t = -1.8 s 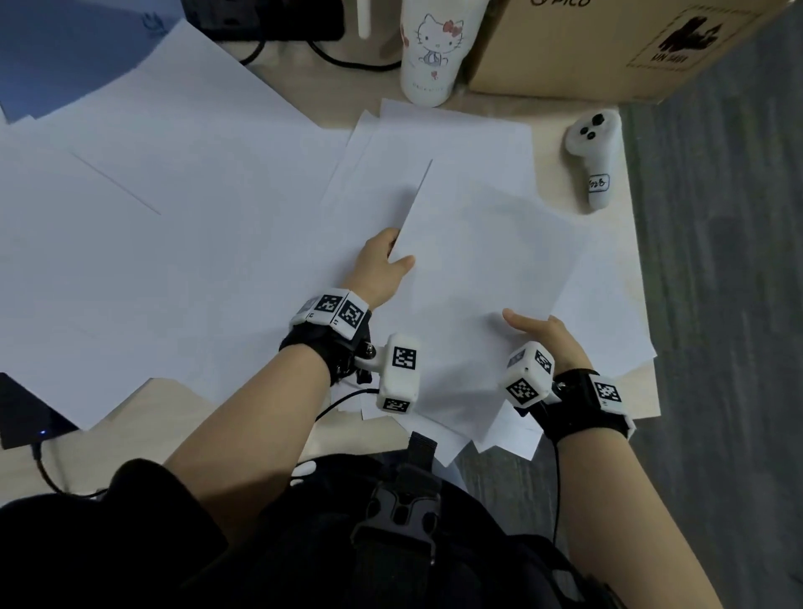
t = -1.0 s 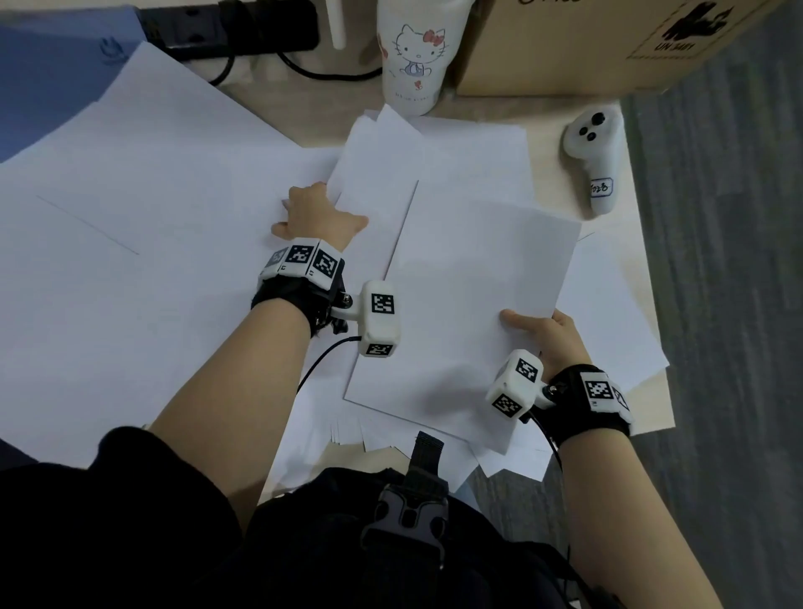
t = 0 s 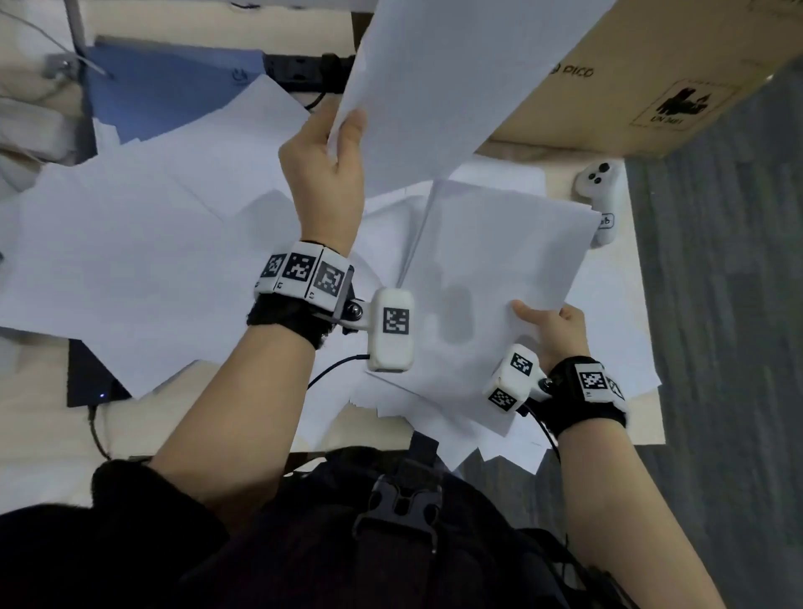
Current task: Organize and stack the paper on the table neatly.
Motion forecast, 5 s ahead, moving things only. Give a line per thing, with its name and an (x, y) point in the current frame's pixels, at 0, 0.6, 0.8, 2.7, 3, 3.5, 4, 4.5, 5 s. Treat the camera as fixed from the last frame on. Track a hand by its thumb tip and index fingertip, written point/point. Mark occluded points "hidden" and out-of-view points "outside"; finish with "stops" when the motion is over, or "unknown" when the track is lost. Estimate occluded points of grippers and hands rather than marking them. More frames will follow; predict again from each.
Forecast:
stack of white paper: (483, 295) (450, 240) (433, 231) (370, 186) (367, 188) (334, 170) (282, 146) (328, 208) (373, 222)
bunch of loose white sheets: (452, 82) (265, 152) (243, 248) (248, 252) (248, 259) (169, 208) (1, 44) (139, 3) (285, 62)
left hand: (354, 112)/(357, 106) (186, 186)/(184, 172) (176, 271)/(176, 262) (244, 316)/(212, 332) (247, 297)/(233, 317) (194, 249)/(167, 262) (98, 191)/(79, 171) (176, 248)/(167, 207) (217, 238)/(231, 226)
right hand: (511, 307)/(516, 301) (477, 252)/(483, 254) (462, 240)/(462, 245) (410, 179)/(414, 193) (408, 181)/(414, 196) (380, 172)/(398, 196) (342, 205)/(344, 213) (380, 233)/(386, 241) (418, 234)/(429, 227)

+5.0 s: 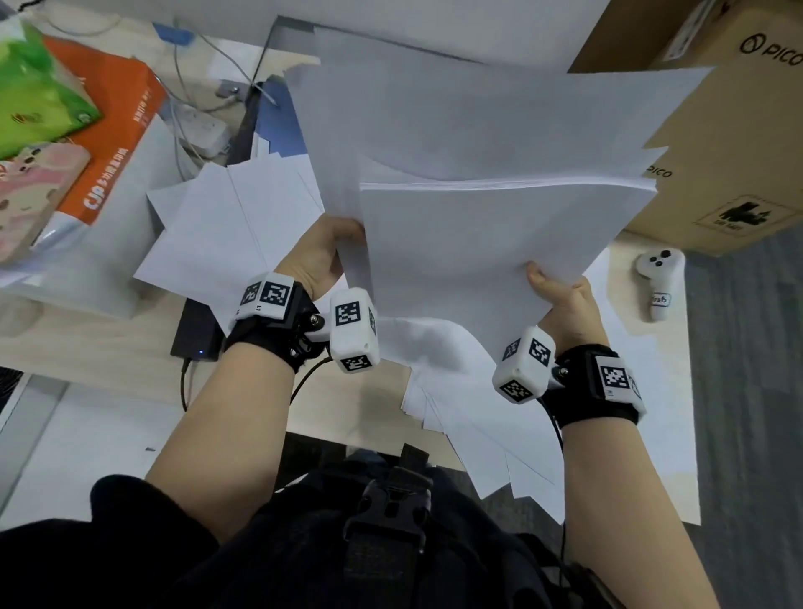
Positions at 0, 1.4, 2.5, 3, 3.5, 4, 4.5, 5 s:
stack of white paper: (489, 251) (502, 276) (520, 281) (519, 275) (522, 285) (525, 277) (525, 279) (511, 274)
left hand: (367, 238)/(386, 231) (436, 274)/(429, 241) (445, 174)/(451, 202) (466, 195)/(458, 206) (457, 183)/(463, 214) (457, 190)/(475, 188) (486, 247)/(469, 216) (468, 257)/(457, 222)
right hand: (521, 268)/(526, 266) (535, 307)/(549, 283) (611, 242)/(613, 263) (639, 218)/(646, 257) (617, 227)/(643, 233) (627, 228)/(640, 231) (627, 230)/(632, 253) (565, 273)/(594, 257)

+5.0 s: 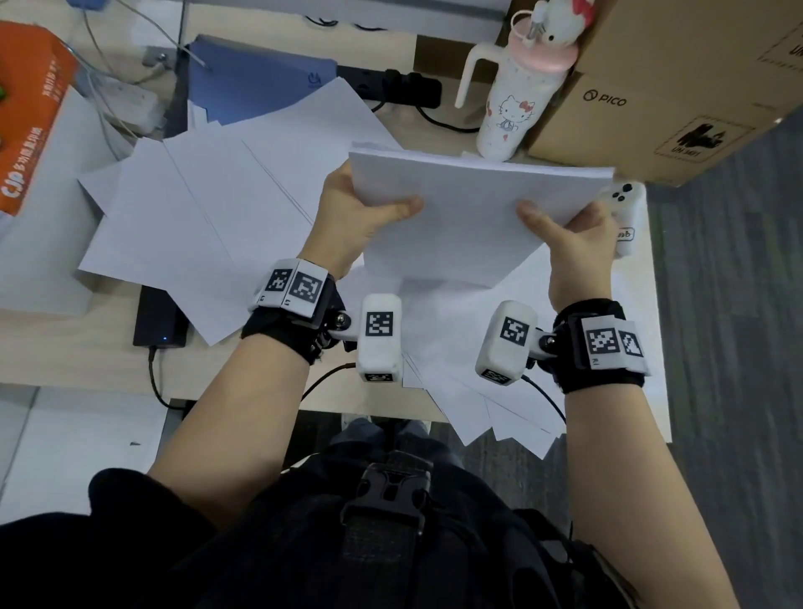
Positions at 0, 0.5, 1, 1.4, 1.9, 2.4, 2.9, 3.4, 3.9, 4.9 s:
stack of white paper: (464, 216) (465, 231) (523, 279) (571, 363) (604, 397) (598, 390) (606, 390) (613, 386) (608, 390) (546, 351)
small bunch of white sheets: hidden hidden hidden hidden (499, 328) (495, 321) (503, 315) (517, 300) (504, 300) (424, 305)
left hand: (418, 203)/(404, 168) (408, 243)/(406, 229) (468, 262)/(466, 253) (525, 323)/(513, 299) (522, 326)/(508, 280) (520, 331)/(505, 291) (544, 330)/(546, 286) (560, 303)/(575, 285) (542, 310)/(551, 291) (403, 280)/(368, 263)
right hand: (517, 208)/(545, 189) (486, 264)/(509, 235) (530, 322)/(533, 313) (580, 392)/(583, 390) (623, 421)/(633, 418) (611, 417)/(622, 418) (616, 418)/(621, 415) (622, 414)/(628, 413) (619, 420)/(622, 418) (568, 370)/(575, 375)

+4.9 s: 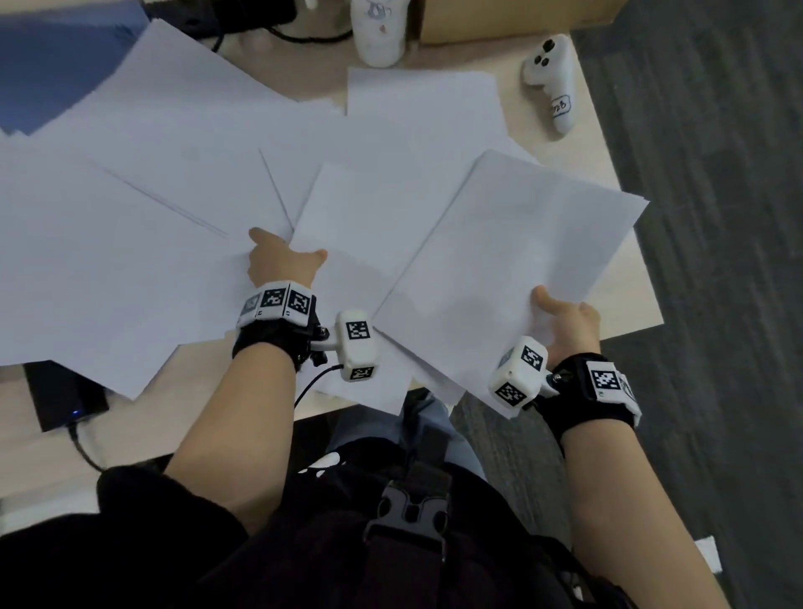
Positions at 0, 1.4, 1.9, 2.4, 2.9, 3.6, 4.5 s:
stack of white paper: (504, 276) (455, 239) (456, 213) (402, 220) (405, 178) (401, 47) (433, 66)
small bunch of white sheets: (358, 270) (335, 228) (335, 199) (305, 195) (358, 119) hidden hidden
left hand: (322, 250)/(277, 244) (325, 217)/(290, 225) (318, 193)/(314, 181) (331, 199)/(321, 184) (322, 188)/(309, 161) (239, 152)/(168, 134) (342, 242)/(341, 212)
right hand: (532, 291)/(543, 292) (482, 247)/(485, 245) (486, 236)/(488, 234) (437, 229)/(437, 226) (461, 188)/(479, 153) (473, 93)/(481, 67) (484, 97)/(477, 114)

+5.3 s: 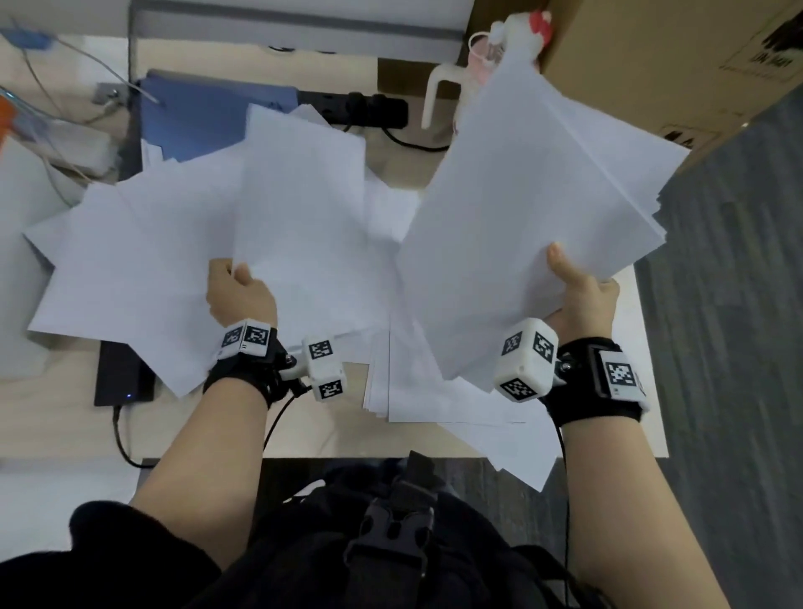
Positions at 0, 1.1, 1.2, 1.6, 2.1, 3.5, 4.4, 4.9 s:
stack of white paper: (527, 220) (500, 221) (497, 221) (503, 239) (472, 285) (466, 189) (435, 265) (458, 236)
white paper sheet: (307, 226) (461, 258) (464, 254) (478, 252) hidden hidden hidden hidden
left hand: (232, 273)/(233, 266) (374, 242)/(371, 237) (365, 243)/(364, 239) (382, 234)/(382, 228) (403, 248)/(403, 242) (369, 210)/(356, 185) (392, 250)/(353, 203) (385, 218)/(362, 189)

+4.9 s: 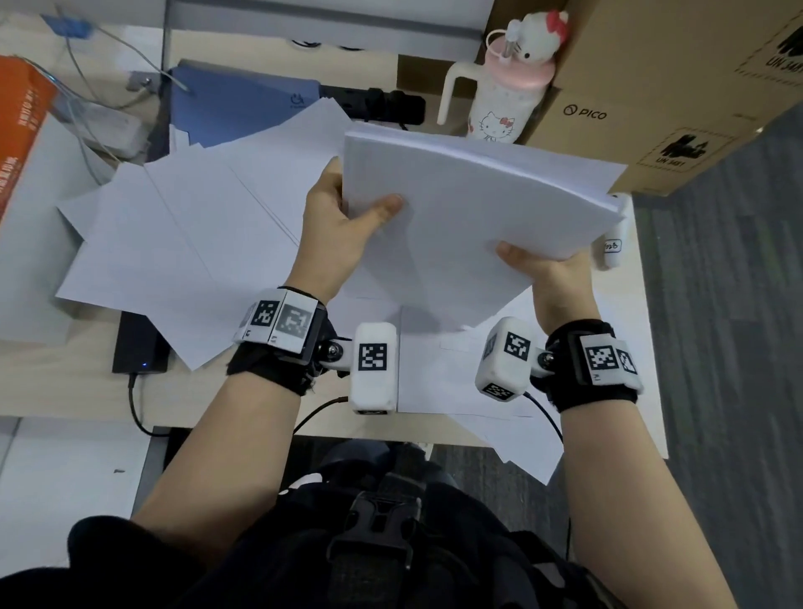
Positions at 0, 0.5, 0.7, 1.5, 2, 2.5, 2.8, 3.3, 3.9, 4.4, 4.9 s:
stack of white paper: (464, 220) (447, 254) (460, 245) (436, 227) (434, 230) (434, 228) (433, 225) (435, 216) (461, 207) (464, 206) (462, 194)
left hand: (395, 199)/(375, 171) (390, 168)/(374, 230) (355, 213)/(372, 234) (380, 232)/(367, 206) (375, 227)/(369, 208) (378, 222)/(366, 197) (379, 222)/(374, 199) (382, 207)/(376, 192) (415, 130)/(417, 133) (430, 118)/(421, 120) (430, 126)/(422, 125)
right hand: (491, 250)/(512, 223) (529, 181)/(537, 240) (558, 240)/(539, 259) (471, 238)/(488, 239) (460, 230)/(479, 231) (460, 215)/(484, 213) (466, 220)/(479, 205) (467, 210)/(468, 204) (484, 229)/(487, 230) (488, 229)/(487, 225) (489, 228)/(489, 223)

